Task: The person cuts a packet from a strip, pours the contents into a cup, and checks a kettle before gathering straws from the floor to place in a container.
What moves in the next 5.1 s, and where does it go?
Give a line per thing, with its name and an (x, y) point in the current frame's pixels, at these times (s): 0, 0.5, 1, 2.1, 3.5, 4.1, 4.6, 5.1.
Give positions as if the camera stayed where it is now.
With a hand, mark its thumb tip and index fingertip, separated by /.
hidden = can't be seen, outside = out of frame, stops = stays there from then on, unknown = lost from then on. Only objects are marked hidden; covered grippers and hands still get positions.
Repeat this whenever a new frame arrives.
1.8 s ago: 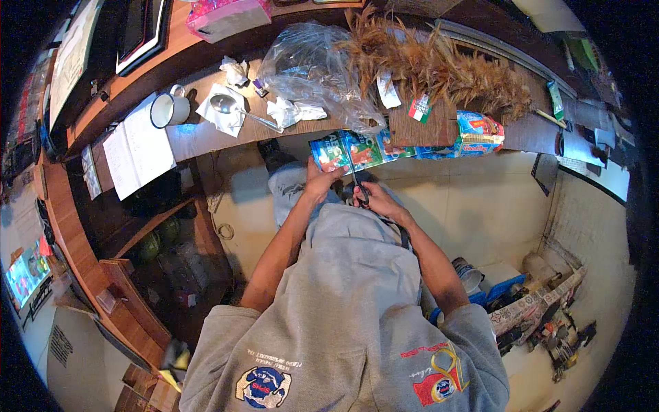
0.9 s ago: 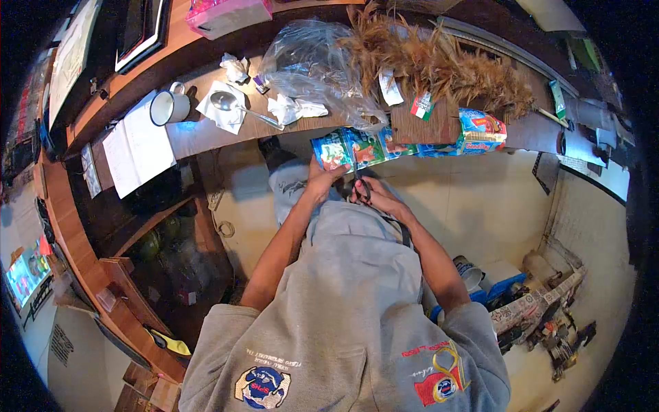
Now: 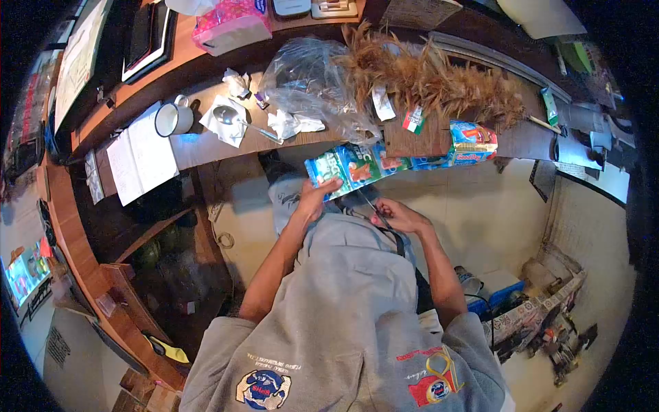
strip of drink packets: (392, 160) (387, 165) (382, 171) (379, 164) stops
black-handled scissors: (375, 210) (375, 213) (351, 213) (352, 210) (352, 206) (352, 202) stops
right hand: (372, 222)/(378, 216) (374, 226)/(376, 225) (348, 219)/(348, 223) (349, 220)/(350, 220) (347, 214)/(350, 216) (348, 208)/(346, 209) (344, 204)/(344, 205) (342, 199)/(343, 199)

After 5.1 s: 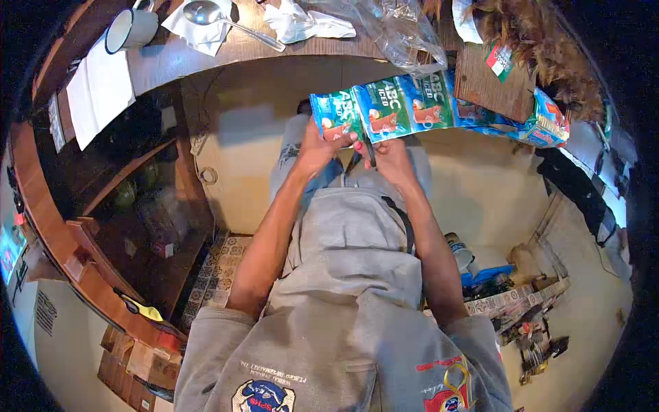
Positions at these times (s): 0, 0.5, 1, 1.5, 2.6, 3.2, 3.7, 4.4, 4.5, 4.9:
green ABC drink packet: (336, 115) (335, 113) (333, 115) (324, 123) (202, 234) (85, 216) (69, 185) (67, 214) (67, 218) (68, 225)
strip of drink packets: (430, 103) (430, 103) (461, 108) stops
black-handled scissors: (368, 144) (368, 142) (367, 140) (427, 184) (246, 197) (167, 68) (146, 61) stops
left hand: (356, 135)/(349, 114) (351, 133)/(344, 115) (350, 137)/(344, 119) (338, 138)/(330, 122) (204, 249)/(188, 236) (75, 233)/(77, 226) (60, 195)/(66, 189) (91, 233)/(78, 229) (95, 241)/(80, 234) (88, 233)/(81, 208)
right hand: (358, 143)/(358, 143) (353, 140)/(360, 151) (357, 139)/(365, 154) (420, 195)/(424, 192) (241, 243)/(225, 199) (190, 65)/(182, 44) (120, 93)/(110, 73) (69, 228)/(79, 221) (69, 226)/(78, 217) (59, 238)/(59, 227)

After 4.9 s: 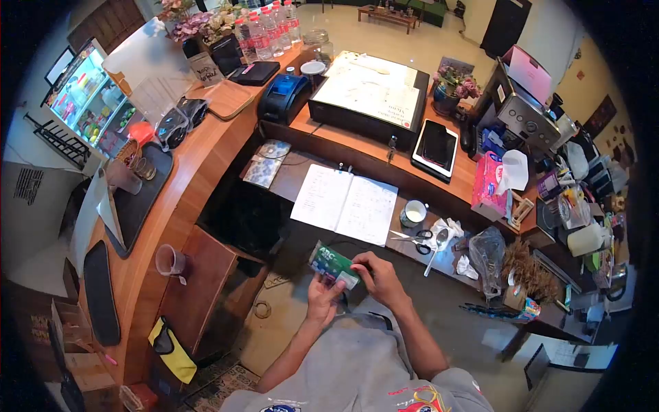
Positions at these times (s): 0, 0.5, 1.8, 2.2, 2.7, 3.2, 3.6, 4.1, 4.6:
green ABC drink packet: (335, 265) (334, 275) (301, 289) (281, 338) (226, 352) (205, 350) (204, 358) (202, 346) (180, 331)
black-handled scissors: (414, 239) (414, 239) (426, 245) (371, 278) (282, 338) (254, 349) (241, 355) (228, 339) (196, 328)
left hand: (341, 285)/(332, 264) (342, 281)/(339, 271) (325, 289)/(305, 284) (306, 331)/(287, 331) (247, 348)/(230, 347) (221, 347)/(203, 346) (216, 354)/(203, 354) (208, 341)/(200, 346) (185, 326)/(178, 328)
right hand: (353, 267)/(356, 262) (393, 252)/(395, 249) (434, 251)/(431, 243) (379, 300)/(378, 284) (307, 360)/(294, 333) (263, 363)/(264, 339) (255, 368)/(260, 350) (244, 343)/(247, 334) (207, 335)/(215, 329)

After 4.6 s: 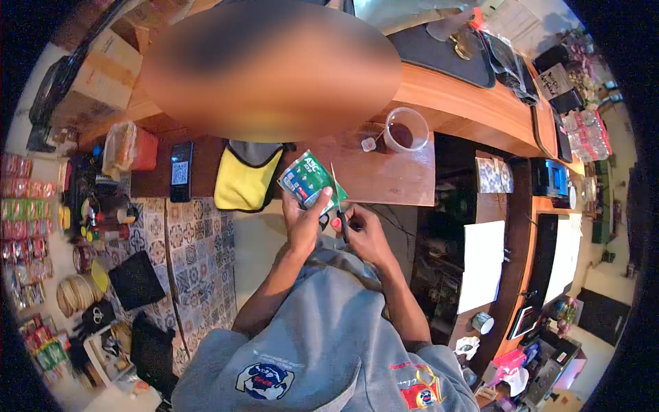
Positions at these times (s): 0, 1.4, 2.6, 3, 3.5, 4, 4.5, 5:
green ABC drink packet: (311, 181) (396, 253) (475, 365) (479, 364) (479, 365) (478, 371) (459, 391) outside
black-handled scissors: (339, 209) (401, 211) hidden hidden hidden hidden hidden hidden
left hand: (328, 190)/(311, 175) (395, 252)/(399, 249) (481, 373)/(489, 354) (465, 384)/(502, 356) (462, 375)/(495, 362) (480, 378)/(492, 365) (463, 404)/(465, 397) outside
right hand: (334, 222)/(344, 226) (407, 270)/(399, 261) (470, 370)/(473, 356) (475, 371)/(477, 359) (476, 369)/(478, 356) (474, 368)/(477, 359) (453, 381)/(454, 379) outside

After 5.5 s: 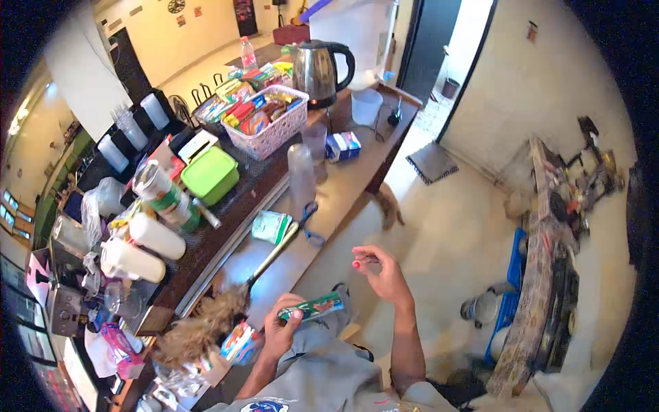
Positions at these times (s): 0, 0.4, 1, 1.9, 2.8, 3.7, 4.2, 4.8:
green ABC drink packet: (312, 308) (353, 209) (367, 126) (353, 118) (352, 101) stops
black hinged lid of steel kettle: (314, 45) (314, 45) (311, 46) (312, 39) (343, 39) (357, 42) stops
left hand: (302, 312)/(304, 307) (344, 212)/(345, 210) (366, 127)/(360, 130) (352, 119)/(349, 120) (352, 99)/(349, 105) (349, 101)/(346, 102) (343, 99)/(341, 99) (348, 100)/(346, 103)
right hand: (356, 264)/(358, 251) (375, 122)/(373, 111) (326, 35)/(319, 36) (332, 25)/(317, 32) (369, 33)/(345, 33) (361, 43)/(347, 44) (355, 44)/(344, 44) (352, 43)/(345, 39)

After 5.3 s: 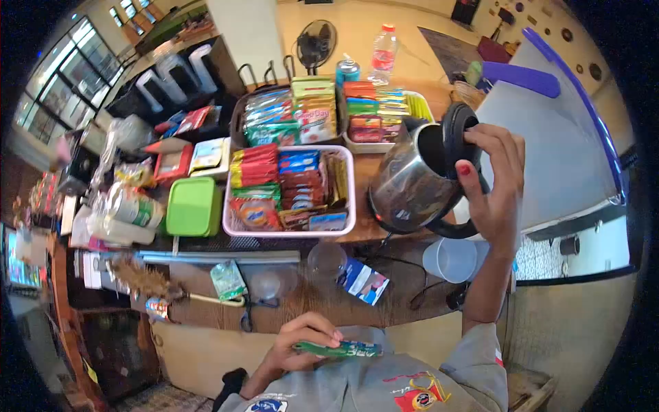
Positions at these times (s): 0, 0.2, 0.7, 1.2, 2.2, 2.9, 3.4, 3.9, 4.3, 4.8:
green ABC drink packet: (340, 349) (330, 355) (305, 346) (283, 349) (136, 345) (107, 321) (90, 301) (90, 295) (99, 300) (107, 313)
enamel mug with white interior: hidden hidden hidden hidden (99, 264) (99, 264) (99, 264) (99, 265) (102, 263) (93, 285)
black hinged lid of steel kettle: (460, 141) (445, 146) (450, 155) (444, 150) (425, 154) stops
left hand: (328, 357)/(335, 343) (318, 364)/(327, 351) (305, 356)/(308, 344) (288, 357)/(287, 347) (138, 347)/(133, 341) (111, 324)/(104, 315) (95, 305)/(92, 298) (100, 272)/(89, 267) (103, 266)/(94, 260) (96, 291)/(85, 276)
right hand: (457, 160)/(471, 137) (446, 161)/(454, 140) (464, 165)/(453, 145) (451, 168)/(450, 145) (139, 345)/(132, 340) (109, 321)/(103, 317) (87, 300)/(85, 298) (91, 295)/(90, 292) (100, 302)/(100, 299) (111, 319)/(110, 316)

